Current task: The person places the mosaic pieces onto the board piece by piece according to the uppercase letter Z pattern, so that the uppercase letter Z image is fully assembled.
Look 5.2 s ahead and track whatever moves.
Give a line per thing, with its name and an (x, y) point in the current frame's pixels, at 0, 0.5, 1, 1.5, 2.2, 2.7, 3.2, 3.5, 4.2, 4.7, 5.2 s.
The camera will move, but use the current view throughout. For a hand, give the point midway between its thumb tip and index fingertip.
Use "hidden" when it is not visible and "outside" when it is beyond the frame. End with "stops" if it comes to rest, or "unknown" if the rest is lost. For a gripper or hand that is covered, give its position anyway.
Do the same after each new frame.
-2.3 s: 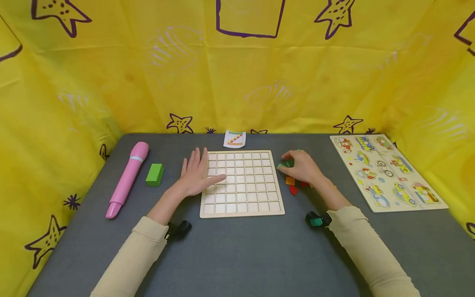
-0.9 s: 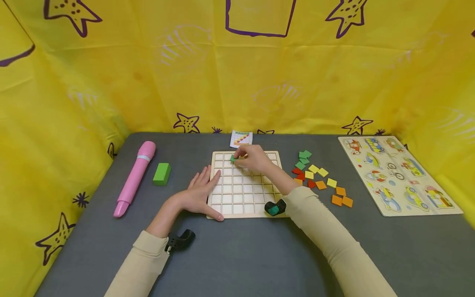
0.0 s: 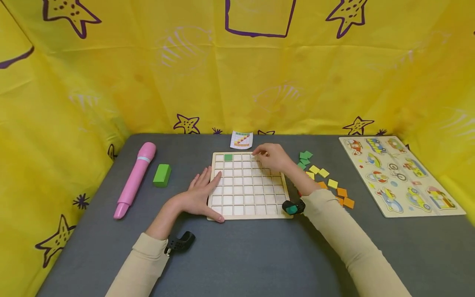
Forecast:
green square tile: (303, 155) (302, 156) (297, 155) (254, 155) (238, 157) stops
green square tile: (301, 166) (301, 166) (301, 166) (301, 166) (301, 166) (301, 166) (296, 162) (287, 159) (246, 157) stops
right hand: (253, 155) (303, 157) (295, 155) (253, 156) (246, 156) (296, 167) (295, 162) (288, 160) (246, 158) (287, 159) (297, 160)

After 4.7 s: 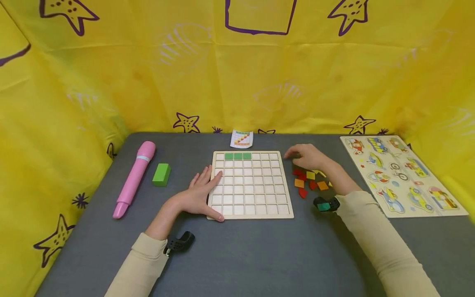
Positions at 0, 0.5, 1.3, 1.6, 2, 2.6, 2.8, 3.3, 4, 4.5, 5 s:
green square tile: (303, 160) (300, 159) (256, 156) stops
green square tile: (308, 154) (308, 154) (308, 154) (307, 154) (305, 154) (279, 155) (265, 155) stops
red quarter-circle tile: (298, 172) (298, 172) (298, 172) (298, 172) (298, 172) hidden hidden hidden (295, 170) (293, 168) (285, 165)
right hand: (287, 159) (298, 160) (254, 158) (284, 148) (304, 153) (277, 155) (265, 157) (266, 157) (290, 170) (292, 169) (283, 167)

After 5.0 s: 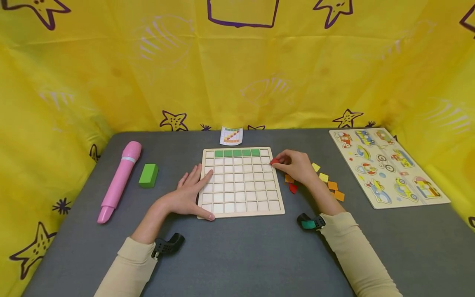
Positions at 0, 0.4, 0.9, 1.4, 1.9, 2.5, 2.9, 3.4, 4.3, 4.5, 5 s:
red quarter-circle tile: (275, 162) (257, 159) stops
yellow square tile: (301, 170) (301, 170) (301, 170) (301, 170) (295, 165) (285, 160) (256, 159) (246, 161) stops
right hand: (273, 163) (257, 160) (257, 158) (299, 166) (290, 165) (285, 162) (257, 163) (247, 162) (286, 167) stops

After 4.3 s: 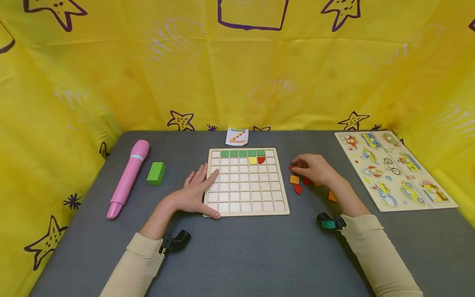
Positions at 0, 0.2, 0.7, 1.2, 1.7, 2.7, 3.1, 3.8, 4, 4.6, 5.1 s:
red quarter-circle tile: (294, 169) (295, 169) (294, 169) (292, 167) (268, 165) (253, 168) stops
yellow square tile: (310, 165) (310, 165) (310, 165) (310, 165) (310, 165) (309, 163) (303, 164) (271, 164) (256, 167) (244, 168) (243, 167)
right hand: (291, 168) (294, 166) (292, 169) (289, 169) (264, 167) (297, 163) (305, 167) (271, 167) (255, 170) (243, 171) (288, 181)

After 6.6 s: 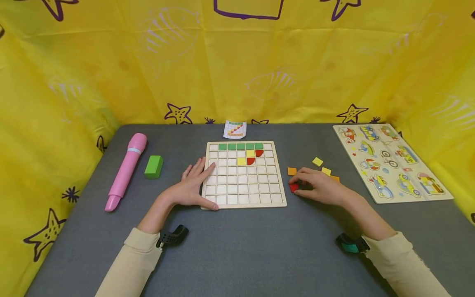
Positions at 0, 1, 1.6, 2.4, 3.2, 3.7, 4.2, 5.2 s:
red quarter-circle tile: (294, 187) (243, 169) stops
yellow square tile: (318, 162) (318, 162) (318, 162) (317, 161) (286, 161) (246, 167) (232, 170) (231, 170)
right hand: (291, 190) (239, 172) (243, 168) (316, 165) (286, 164) (246, 171) (231, 173) (304, 174)

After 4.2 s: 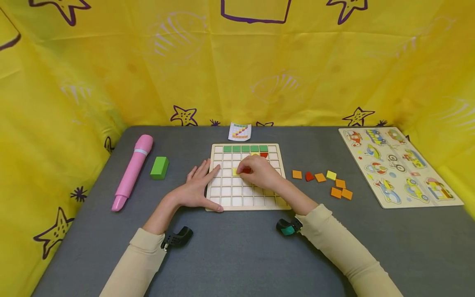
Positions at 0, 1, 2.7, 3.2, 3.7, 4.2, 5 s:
red quarter-circle tile: (310, 177) (310, 177) (301, 188) (265, 183) (239, 179) stops
right hand: (236, 175) (309, 177) (297, 192) (260, 187) (233, 184) (231, 183) (282, 175)

